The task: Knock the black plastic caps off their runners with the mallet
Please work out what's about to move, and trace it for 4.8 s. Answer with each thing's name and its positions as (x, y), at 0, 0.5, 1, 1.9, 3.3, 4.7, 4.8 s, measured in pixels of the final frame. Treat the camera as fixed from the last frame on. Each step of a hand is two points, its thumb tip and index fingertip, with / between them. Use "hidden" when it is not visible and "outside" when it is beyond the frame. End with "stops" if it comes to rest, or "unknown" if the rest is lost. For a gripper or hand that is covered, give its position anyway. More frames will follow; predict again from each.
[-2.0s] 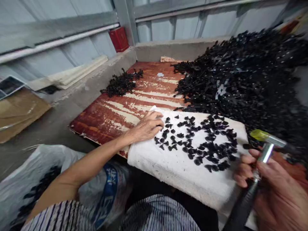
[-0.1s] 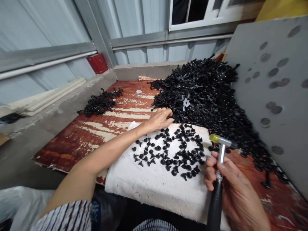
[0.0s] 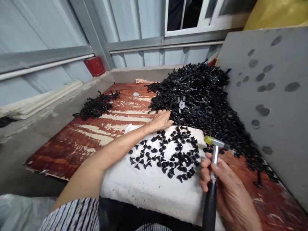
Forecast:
mallet with yellow and black tips: (213, 175) (216, 178) (225, 180) (221, 186) (209, 177) (209, 174) (209, 174)
black plastic runner with curved arms: hidden (165, 121) (208, 159) (200, 175) (116, 155) (123, 146) (123, 146)
left hand: (173, 122)/(170, 120) (174, 113)/(168, 113) (215, 164)/(203, 163) (220, 181)/(201, 171) (125, 151)/(121, 155) (129, 144)/(124, 146) (130, 144)/(125, 146)
right hand: (210, 162)/(208, 156) (212, 164)/(210, 156) (222, 163)/(218, 162) (207, 178)/(213, 172) (198, 179)/(203, 172) (198, 174)/(203, 171) (198, 174)/(202, 171)

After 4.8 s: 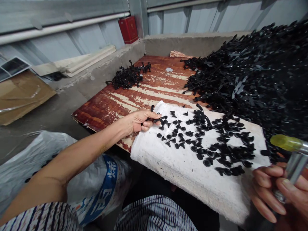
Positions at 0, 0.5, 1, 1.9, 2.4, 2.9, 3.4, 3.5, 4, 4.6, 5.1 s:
mallet with yellow and black tips: (288, 180) (287, 180) (287, 180) (203, 138) (178, 121) (180, 125) (184, 130) (184, 131) (175, 130) (168, 125) (170, 126)
black plastic runner with curved arms: (155, 119) (156, 119) (156, 120) (157, 118) (156, 117) (155, 118) (151, 119) (148, 119) (144, 121) (140, 121) (140, 120)
left hand: (161, 119)/(157, 119) (161, 119)/(159, 119) (160, 119)/(158, 120) (161, 118)/(158, 117) (160, 119)/(158, 118) (159, 119)/(156, 118) (155, 120)/(152, 120) (152, 120)/(149, 120) (148, 123)/(145, 123) (143, 121)/(141, 121) (143, 119)/(141, 120)
right hand: (267, 174)/(264, 172) (269, 174)/(267, 173) (269, 173)/(266, 173) (211, 153)/(199, 129) (187, 133)/(176, 116) unknown

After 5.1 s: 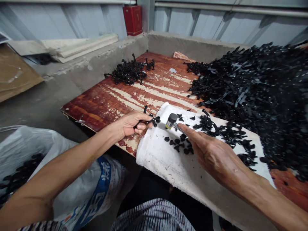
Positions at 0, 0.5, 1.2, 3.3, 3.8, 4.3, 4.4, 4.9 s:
mallet with yellow and black tips: (181, 130) (187, 127) (202, 137) (184, 127) (201, 123) (191, 124) (176, 128) (222, 143)
black plastic runner with curved arms: (148, 121) (152, 119) (157, 120) (158, 120) (158, 120) (158, 121) (158, 120) (156, 117)
left hand: (150, 120)/(150, 121) (155, 119)/(154, 119) (160, 118)/(159, 118) (160, 119)/(160, 119) (161, 119)/(159, 119) (160, 120)/(159, 120) (160, 119)/(158, 120) (158, 117)/(159, 114)
right hand: (195, 141)/(179, 124) (193, 134)/(181, 117) (207, 147)/(196, 128) (196, 140)/(182, 120) (199, 140)/(190, 114) (196, 139)/(182, 119) (195, 141)/(179, 123) (226, 157)/(216, 132)

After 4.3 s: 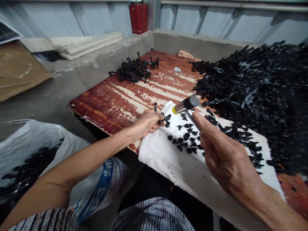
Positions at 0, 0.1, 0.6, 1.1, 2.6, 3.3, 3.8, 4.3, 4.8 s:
mallet with yellow and black tips: (194, 122) (179, 126) (226, 142) (217, 166) (198, 147) (187, 140) (187, 137) (205, 150) (192, 148)
black plastic runner with curved arms: (160, 119) (160, 118) (159, 114) (158, 145) (160, 145) (158, 145) (159, 144) (160, 143) (156, 139)
left hand: (162, 118)/(162, 118) (163, 117)/(161, 118) (160, 114)/(162, 112) (169, 136)/(162, 143) (165, 135)/(157, 140) (164, 136)/(156, 141) (163, 136)/(156, 142) (164, 140)/(165, 134) (152, 140)/(157, 138)
right hand: (199, 138)/(186, 117) (198, 140)/(182, 121) (230, 156)/(220, 130) (222, 178)/(211, 154) (212, 163)/(197, 138) (207, 160)/(190, 133) (205, 157)/(189, 132) (213, 163)/(200, 138) (206, 169)/(189, 143)

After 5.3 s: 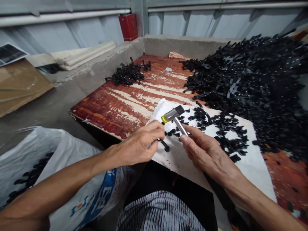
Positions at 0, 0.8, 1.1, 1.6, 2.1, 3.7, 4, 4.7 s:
mallet with yellow and black tips: (184, 133) (181, 136) (180, 136) (190, 145) (193, 145) (188, 131) (199, 136) (256, 154)
black plastic runner with curved arms: (161, 141) (168, 146) (171, 149) (161, 140) (161, 141) (160, 142) (159, 138) hidden
left hand: (153, 138)/(163, 143) (166, 143)/(163, 149) (170, 144)/(167, 150) (162, 136)/(153, 141) (162, 136)/(154, 143) (162, 137)/(153, 142) (162, 133)/(153, 137) (196, 105)/(200, 110)
right hand: (179, 136)/(174, 138) (174, 138)/(174, 146) (172, 139)/(173, 140) (188, 148)/(186, 149) (190, 149)/(189, 149) (195, 151)/(184, 128) (202, 148)/(192, 125) (263, 149)/(256, 137)

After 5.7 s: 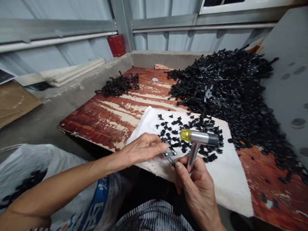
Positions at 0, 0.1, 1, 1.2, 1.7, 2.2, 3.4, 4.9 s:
mallet with yellow and black tips: (192, 162) (182, 163) (188, 157) (189, 157) (187, 157) (166, 140) (161, 139) (181, 155)
black plastic runner with curved arms: (169, 156) (164, 155) (147, 145) (147, 146) (147, 146) (147, 146) (146, 145) (147, 141)
left hand: (170, 149)/(163, 156) (167, 148)/(162, 152) (149, 139)/(146, 144) (149, 139)/(146, 144) (149, 139)/(145, 145) (148, 139)/(143, 145) (148, 141)/(142, 146) (149, 139)/(147, 139)
right hand: (177, 160)/(178, 165) (172, 161)/(172, 167) (180, 157)/(180, 159) (180, 157)/(180, 158) (181, 159)/(178, 157) (178, 156)/(165, 134) (177, 157)/(166, 134) (184, 166)/(178, 153)

